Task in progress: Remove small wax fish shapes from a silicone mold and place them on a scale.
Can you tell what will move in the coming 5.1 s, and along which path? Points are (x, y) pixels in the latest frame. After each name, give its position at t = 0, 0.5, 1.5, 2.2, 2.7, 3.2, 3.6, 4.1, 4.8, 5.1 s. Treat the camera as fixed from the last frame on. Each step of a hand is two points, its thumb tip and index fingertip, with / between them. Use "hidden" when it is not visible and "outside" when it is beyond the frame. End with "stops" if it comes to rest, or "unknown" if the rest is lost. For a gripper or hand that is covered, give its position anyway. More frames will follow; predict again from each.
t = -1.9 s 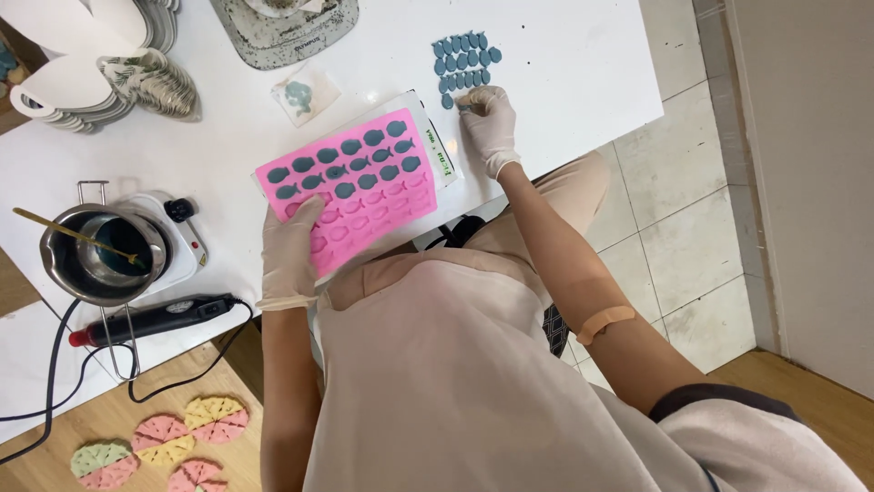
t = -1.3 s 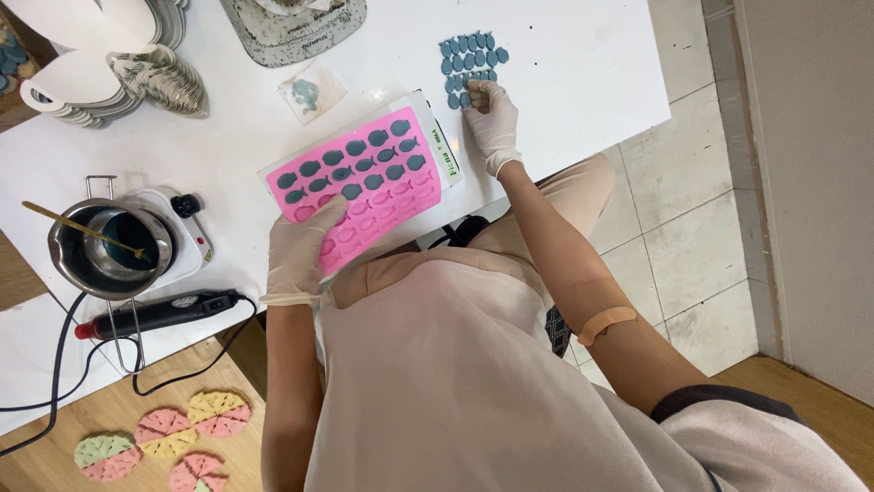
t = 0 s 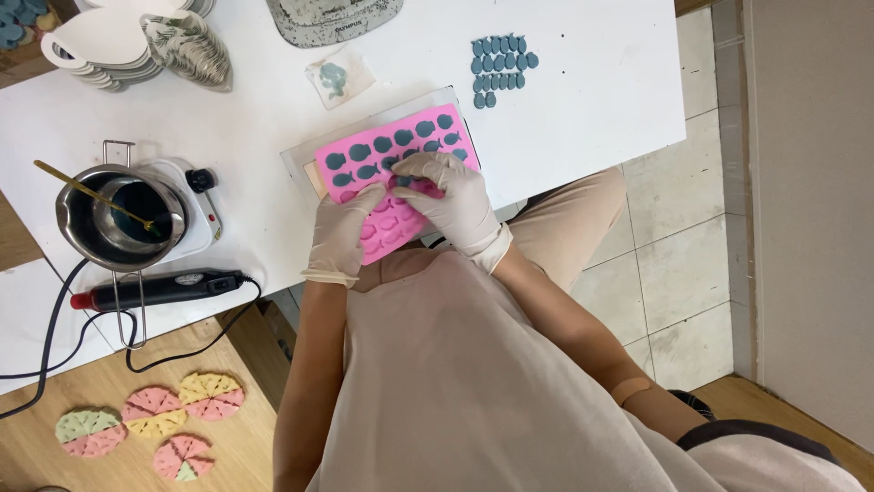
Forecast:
pink silicone mold: (397, 180) (375, 180) (381, 178) (381, 178) (381, 179) (385, 179) (381, 177) stops
blue wax fish: (402, 180) (519, 105) (503, 99) stops
blue wax fish: hidden (437, 154) (440, 153) (438, 163) (436, 163) (431, 165) (431, 162) (417, 166) (521, 103) (510, 95)
blue wax fish: (343, 179) (312, 178) (315, 178) (320, 181) (318, 174) (323, 173) (318, 173) (318, 176) stops
blue wax fish: (366, 172) (337, 169) (340, 168) (344, 175) (342, 168) (345, 168) (342, 166) (341, 170) stops
blue wax fish: (389, 163) (361, 161) (364, 159) (367, 167) (365, 161) (369, 161) (365, 160) stops
left hand: (381, 185)/(378, 175) (347, 187)/(346, 173) (350, 186)/(349, 170) (356, 194)/(302, 176) (447, 192)/(425, 153) (441, 175)/(419, 149) (443, 173)/(417, 144) (406, 162)/(402, 142) (412, 178)/(410, 155) (386, 184)/(386, 165)
right hand: (397, 194)/(398, 167) (515, 110)/(521, 103) (514, 91)/(513, 88) (447, 162)/(449, 157) (452, 162)/(445, 159) (451, 163)/(445, 160) (453, 160)/(447, 157) (449, 164)/(465, 125) (513, 106)/(520, 96) (505, 99)/(516, 90)

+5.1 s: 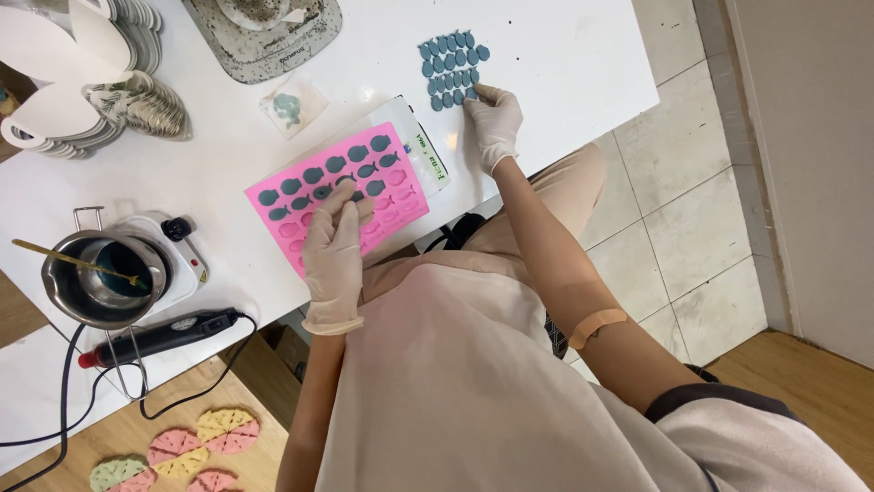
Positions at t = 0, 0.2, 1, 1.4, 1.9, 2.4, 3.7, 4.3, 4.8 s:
pink silicone mold: (337, 201) (337, 201) (345, 205) (354, 208) (354, 211) (355, 210) (349, 201) stops
blue wax fish: (374, 187) (374, 187) (383, 191) (388, 192) (384, 198) hidden (484, 95) stops
left hand: (350, 207)/(350, 188) (351, 206)/(350, 187) (387, 213)/(369, 189) (395, 213)/(376, 183) (399, 210)/(370, 187) (374, 204)/(366, 197) (361, 215)/(364, 202) (364, 211)/(367, 198) (357, 211)/(357, 196)
right hand: (469, 98)/(478, 86) (470, 101)/(478, 85) (411, 190)/(419, 177) (407, 184)/(421, 172) (408, 187)/(418, 171) (407, 186)/(413, 168) (488, 89)/(487, 87) (492, 82)/(488, 79) (504, 75)/(503, 75)

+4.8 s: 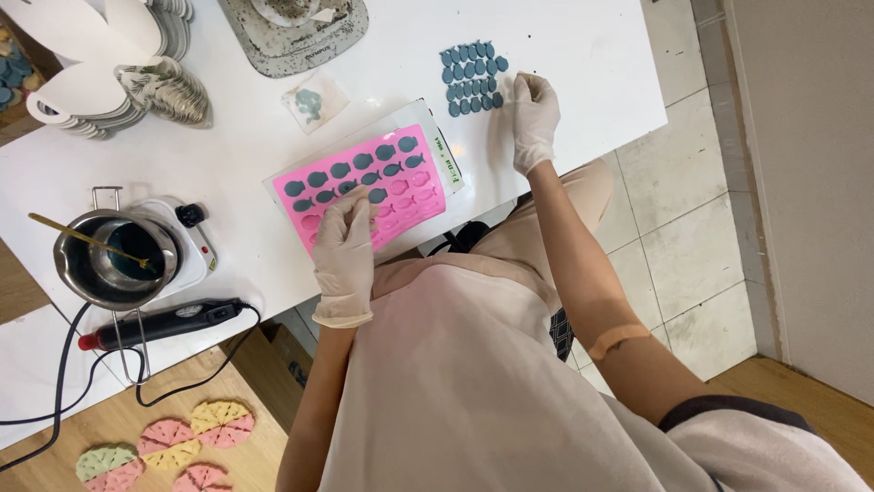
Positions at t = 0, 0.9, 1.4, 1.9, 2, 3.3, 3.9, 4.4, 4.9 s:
pink silicone mold: (361, 194) (375, 218) (377, 218) (376, 211) (376, 203) stops
blue wax fish: (377, 195) (389, 213) (388, 216) (373, 214) (369, 214) (510, 101) stops
blue wax fish: (347, 187) (361, 199) (363, 197) (363, 191) stops
blue wax fish: (370, 178) (384, 195) (386, 194) (385, 187) (385, 181) stops
left hand: (364, 206)/(364, 191) (388, 220)/(380, 198) (401, 225)/(381, 199) (373, 212)/(360, 192) (362, 212)/(354, 195) (376, 207)/(375, 191) (370, 206)/(373, 191) (357, 209)/(359, 195) (306, 194)/(281, 189)
right hand: (513, 81)/(511, 81) (411, 211)/(414, 188) (411, 208)/(410, 189) (410, 198)/(413, 178) (416, 195)/(424, 174) (510, 99)/(510, 92) (511, 92)/(513, 85) (506, 76)/(504, 64) (515, 85)/(519, 69)

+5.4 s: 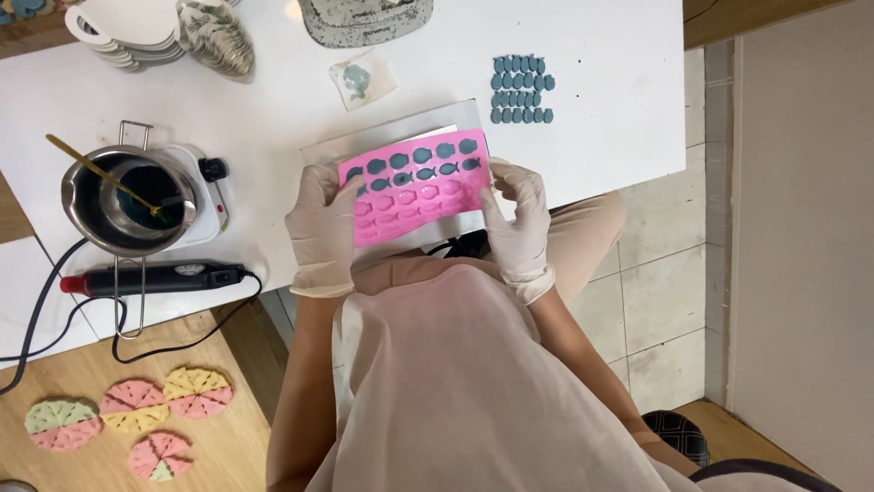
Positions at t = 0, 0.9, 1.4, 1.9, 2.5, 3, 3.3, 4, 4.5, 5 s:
pink silicone mold: (414, 187) (423, 180) (399, 169) (403, 162) (405, 162) (401, 161) (416, 166) (410, 162) (426, 161) (426, 160)
blue wax fish: (361, 190) (402, 175) (513, 136) (498, 130) stops
blue wax fish: (380, 183) (362, 175) (354, 171) (354, 166) (360, 169) (370, 171) (380, 175) (487, 147) (511, 131) (508, 130)
blue wax fish: (402, 178) (386, 165) (379, 160) (377, 151) (381, 154) (389, 155) (390, 157) (392, 160) stops
blue wax fish: (425, 174) (409, 157) (402, 150) (399, 137) (400, 139) (407, 140) (408, 142) (409, 144) (416, 143) (417, 143)
left hand: (357, 180)/(345, 176) (360, 171)/(362, 164) (310, 172)/(310, 171) (308, 169)/(310, 172) (324, 165)/(319, 169) (345, 172)/(346, 160) (356, 172)/(357, 165) (349, 174)/(352, 163) (351, 173)/(348, 174) (351, 174)/(349, 169)
right hand: (480, 190)/(493, 167) (401, 190)/(399, 162) (514, 137)/(516, 132) (492, 137)/(502, 131) (492, 132)/(506, 127) (429, 169)/(438, 139) (372, 195)/(378, 158) (498, 149)/(493, 136) (518, 130)/(516, 129) (509, 136)/(513, 129)

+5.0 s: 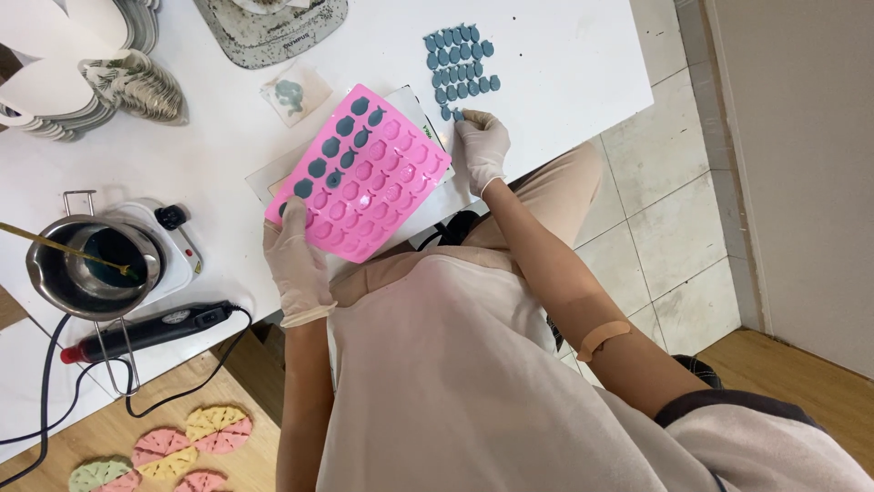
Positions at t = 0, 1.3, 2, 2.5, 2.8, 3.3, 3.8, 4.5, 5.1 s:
blue wax fish: (333, 179) (345, 184) (355, 189) (465, 131) (476, 123) (467, 112) stops
blue wax fish: (347, 159) hidden hidden (347, 166) (348, 167) (349, 165) (349, 165) (349, 165) (355, 182)
left hand: (296, 202)/(294, 198) (331, 200)/(318, 195) (330, 203)/(325, 189) (328, 206)/(321, 193) (330, 205)/(320, 188) (332, 205)/(321, 190) (331, 205)/(320, 191) (333, 207)/(310, 195) (295, 182)/(323, 186)
right hand: (460, 122)/(464, 114) (344, 211)/(343, 165) (344, 208)/(342, 169) (476, 133)/(462, 124) (484, 116)/(477, 120) (474, 106)/(473, 111) (469, 122)/(474, 110) (469, 119)/(469, 111) (377, 191)/(372, 155)

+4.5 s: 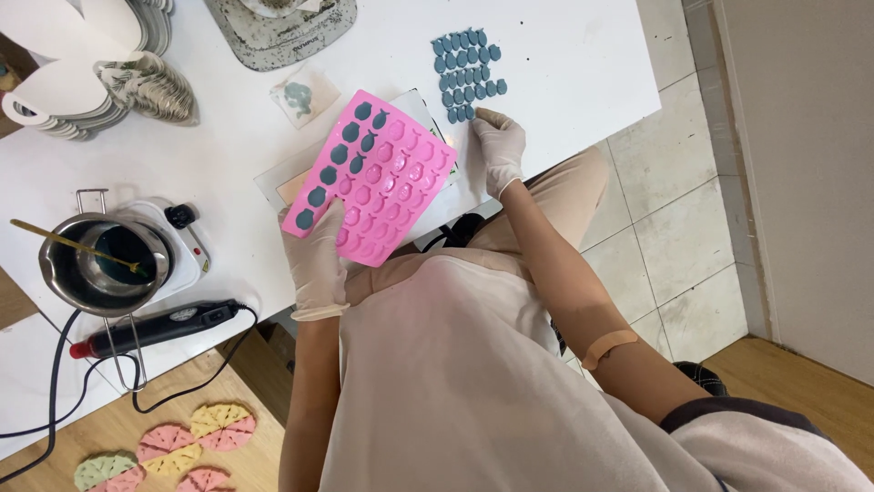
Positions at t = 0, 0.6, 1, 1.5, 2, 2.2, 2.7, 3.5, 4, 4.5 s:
blue wax fish: (356, 164) (361, 180) (364, 181) (367, 180) (372, 178) (375, 164) (497, 119) (479, 115) stops
left hand: (339, 205)/(317, 193) (302, 179)/(329, 184) (359, 190)/(354, 169) (357, 192)/(354, 165) (359, 191)/(359, 165) (365, 191)/(362, 168) (340, 163)/(337, 170) (312, 162)/(313, 157) (317, 163)/(317, 158) (320, 163)/(319, 160)
right hand: (477, 120)/(477, 112) (383, 190)/(379, 154) (371, 201)/(364, 162) (366, 200)/(362, 169) (369, 194)/(366, 165) (389, 178)/(380, 164) (504, 119)/(501, 119) (490, 110)/(488, 116) stops

